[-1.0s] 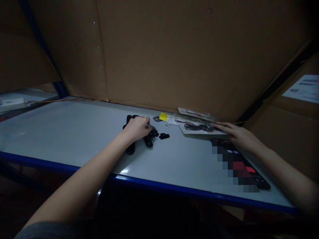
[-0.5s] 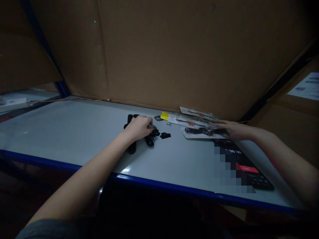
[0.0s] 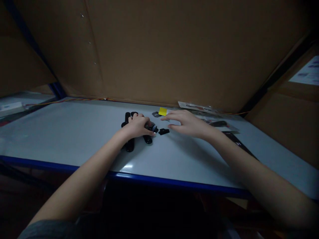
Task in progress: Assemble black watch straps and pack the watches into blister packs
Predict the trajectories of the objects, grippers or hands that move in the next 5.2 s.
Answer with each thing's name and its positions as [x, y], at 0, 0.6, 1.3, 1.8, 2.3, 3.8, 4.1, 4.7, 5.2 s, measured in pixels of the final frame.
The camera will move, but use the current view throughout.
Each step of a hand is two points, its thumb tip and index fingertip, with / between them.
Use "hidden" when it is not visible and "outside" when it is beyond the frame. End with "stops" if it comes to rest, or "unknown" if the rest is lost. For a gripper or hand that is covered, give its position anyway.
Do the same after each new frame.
black two-handled spokeshave tool: [145, 132] [145, 132] [145, 127] [151, 123] [151, 111] [137, 116] [136, 116] [150, 126] [154, 131]
small grey metal blade: [151, 125] [151, 125] [151, 125] [151, 125] [151, 125] [151, 125] [149, 121] [159, 114] [154, 128]
left hand: [156, 135]/[151, 127] [143, 119]/[134, 119] [136, 120]/[130, 120] [134, 118]/[128, 120] [142, 99]/[144, 103] [142, 109]/[142, 109] [141, 109]/[142, 110] [152, 115]/[160, 121] [158, 122]/[164, 126]
right hand: [170, 126]/[161, 121] [170, 125]/[166, 123] [145, 140]/[154, 144] [156, 127]/[156, 130] [158, 121]/[156, 126] [149, 130]/[146, 121] [149, 131]/[147, 121] [166, 114]/[166, 113] [168, 130]/[159, 135]

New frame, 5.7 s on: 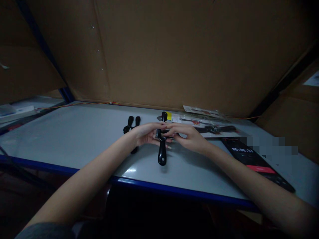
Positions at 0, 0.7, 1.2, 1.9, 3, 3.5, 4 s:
small black cap plate: hidden hidden [168, 134] [172, 125] [164, 132] stops
left hand: [167, 127]/[173, 128] [168, 136]/[166, 125] [166, 138]/[161, 127] [166, 139]/[165, 131] [167, 140]/[168, 132] [165, 137]/[164, 130] [165, 138]/[164, 129]
right hand: [174, 135]/[165, 138] [178, 124]/[171, 124] [173, 131]/[172, 129] [173, 125]/[172, 121] [177, 128]/[168, 127] [171, 140]/[172, 137] [170, 131]/[169, 129]

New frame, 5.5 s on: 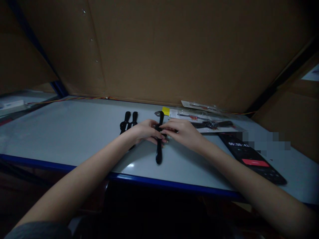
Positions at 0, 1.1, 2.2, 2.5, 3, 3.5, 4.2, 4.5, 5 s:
right hand: [164, 131]/[160, 131] [169, 130]/[160, 130] [164, 127]/[164, 130] [168, 131]/[160, 127] [166, 131]/[168, 132] [166, 128]/[163, 129] [164, 126]/[164, 130] [165, 131]/[169, 132] [166, 128]/[164, 133]

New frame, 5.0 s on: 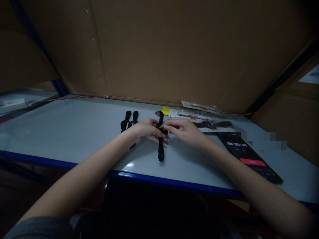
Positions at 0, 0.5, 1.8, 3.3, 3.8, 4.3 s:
right hand: [166, 128]/[164, 132] [166, 129]/[166, 134] [163, 132]/[166, 135] [166, 132]/[167, 130] [166, 131]/[166, 128] [164, 129]/[170, 135]

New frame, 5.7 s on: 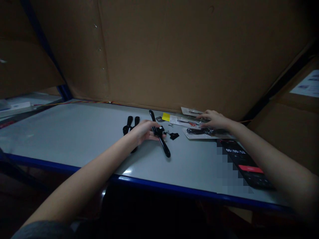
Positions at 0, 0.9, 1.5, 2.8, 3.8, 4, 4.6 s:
black two-handled spokeshave tool: [159, 132] [161, 134] [165, 128] [167, 152] [168, 133] [170, 138] [169, 129]
clear plastic blister shell: hidden [188, 104] [166, 126] [158, 149] [163, 131] [169, 136] [170, 129]
left hand: [162, 127]/[161, 125] [159, 116]/[163, 125] [164, 117]/[167, 120] [163, 111]/[176, 137] [175, 135]/[173, 124] [175, 142]/[177, 130] [172, 129]/[168, 119]

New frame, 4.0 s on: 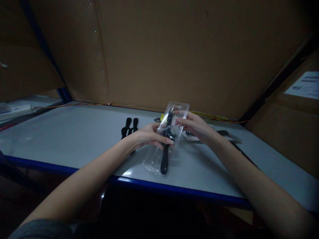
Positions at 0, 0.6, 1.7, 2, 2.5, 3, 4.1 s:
black two-handled spokeshave tool: [167, 139] [167, 130] [153, 124] [155, 128] [154, 129] [154, 129] [155, 135]
clear plastic blister shell: [166, 137] [168, 131] [150, 121] [155, 132] [152, 131] [153, 135] [153, 141]
yellow backing card with white printed back: [187, 125] [187, 125] [187, 125] [187, 125] [187, 125] [186, 123] [181, 121]
left hand: [172, 143]/[174, 131] [169, 131]/[166, 121] [160, 123]/[160, 121] [157, 123]/[158, 122] [157, 122]/[155, 122] [157, 122]/[155, 122] [161, 128]/[158, 126]
right hand: [177, 120]/[173, 115] [175, 119]/[168, 119] [157, 137]/[157, 128] [189, 110]/[186, 107] [197, 116]/[196, 115] [184, 125]/[177, 121] [185, 115]/[181, 112]

